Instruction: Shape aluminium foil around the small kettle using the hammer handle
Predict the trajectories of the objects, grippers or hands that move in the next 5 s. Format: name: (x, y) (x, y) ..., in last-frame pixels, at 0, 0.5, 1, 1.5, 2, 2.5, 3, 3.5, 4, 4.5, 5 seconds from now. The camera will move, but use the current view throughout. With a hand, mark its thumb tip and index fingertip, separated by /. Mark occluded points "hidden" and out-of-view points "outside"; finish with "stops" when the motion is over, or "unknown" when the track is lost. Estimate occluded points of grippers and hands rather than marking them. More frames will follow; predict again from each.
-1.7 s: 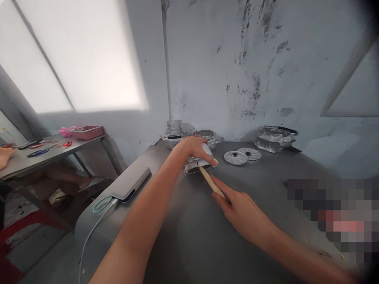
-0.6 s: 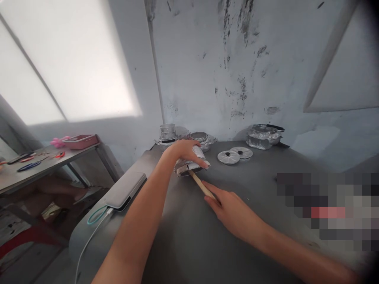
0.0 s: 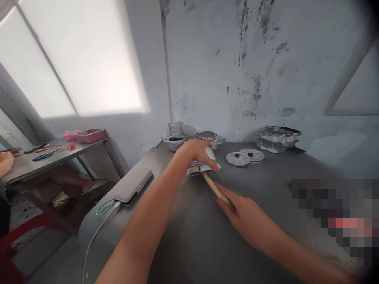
small foil-covered kettle: (201, 161) (201, 161) (201, 162) (202, 161) (201, 162) (200, 160) (203, 158) (201, 157) (200, 157) (197, 156) (205, 168)
wooden-handled hammer: (217, 192) (216, 192) (217, 193) (218, 192) (216, 193) (216, 195) (224, 190) (219, 191) (217, 189) (218, 184) (248, 141)
left hand: (219, 171)/(214, 148) (219, 171)/(213, 148) (220, 171)/(214, 147) (219, 170)/(213, 148) (219, 170)/(213, 148) (216, 170)/(211, 146) (214, 171)/(213, 141) (210, 168)/(210, 141) (210, 167)/(209, 139) (206, 160)/(200, 137) unknown
right hand: (222, 200)/(212, 182) (222, 200)/(210, 183) (221, 200)/(210, 183) (224, 200)/(214, 184) (224, 202)/(213, 185) (222, 203)/(211, 186) (228, 199)/(216, 181) (225, 198)/(215, 184) (222, 197)/(213, 183) (226, 194)/(218, 190) (252, 168)/(249, 165)

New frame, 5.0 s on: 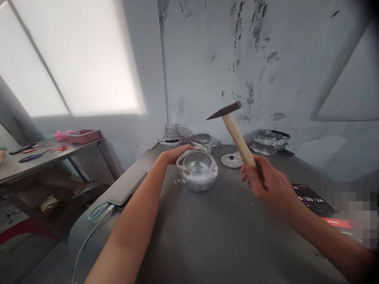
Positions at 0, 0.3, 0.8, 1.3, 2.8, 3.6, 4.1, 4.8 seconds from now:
small foil-covered kettle: (200, 169) (205, 177) (208, 178) (213, 179) (212, 178) (209, 178) stops
wooden-handled hammer: (240, 143) (241, 151) (245, 146) (243, 153) (235, 156) (233, 159) (231, 160) (230, 161)
right hand: (245, 170)/(242, 166) (237, 172)/(240, 175) (245, 168)/(246, 169) (243, 169)/(245, 172) (240, 173)/(241, 174) (236, 176)/(243, 186) (233, 177)/(243, 187) (232, 178)/(240, 188)

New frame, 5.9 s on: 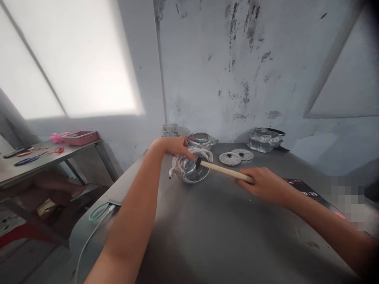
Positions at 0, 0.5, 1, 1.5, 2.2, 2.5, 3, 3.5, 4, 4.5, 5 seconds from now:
small foil-covered kettle: (192, 165) (199, 164) (197, 163) (200, 165) (201, 165) (200, 165) stops
wooden-handled hammer: (224, 170) (220, 184) (224, 190) (223, 190) (222, 193) (222, 191) (222, 191) (222, 197) (220, 197) stops
left hand: (193, 160)/(189, 145) (200, 177)/(206, 146) (208, 174)/(209, 149) (213, 174)/(212, 151) (216, 173)/(213, 151) (214, 171)/(212, 150) (211, 168)/(211, 151) stops
right hand: (238, 180)/(245, 187) (228, 194)/(234, 202) (222, 194)/(232, 204) (226, 195)/(219, 189) (230, 200)/(217, 187) (230, 199)/(219, 186) (229, 200)/(218, 187) (225, 204)/(232, 215) (215, 194)/(227, 213) (216, 197)/(226, 212) (215, 197)/(224, 211)

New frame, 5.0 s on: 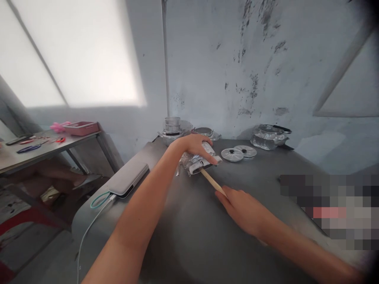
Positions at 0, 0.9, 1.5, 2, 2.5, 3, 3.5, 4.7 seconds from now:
right hand: (217, 192)/(225, 205) (218, 187)/(223, 202) (219, 187)/(223, 198) (218, 189)/(224, 198) (218, 190)/(223, 199) (217, 191)/(222, 201) (217, 191)/(222, 201) (220, 191)/(224, 205)

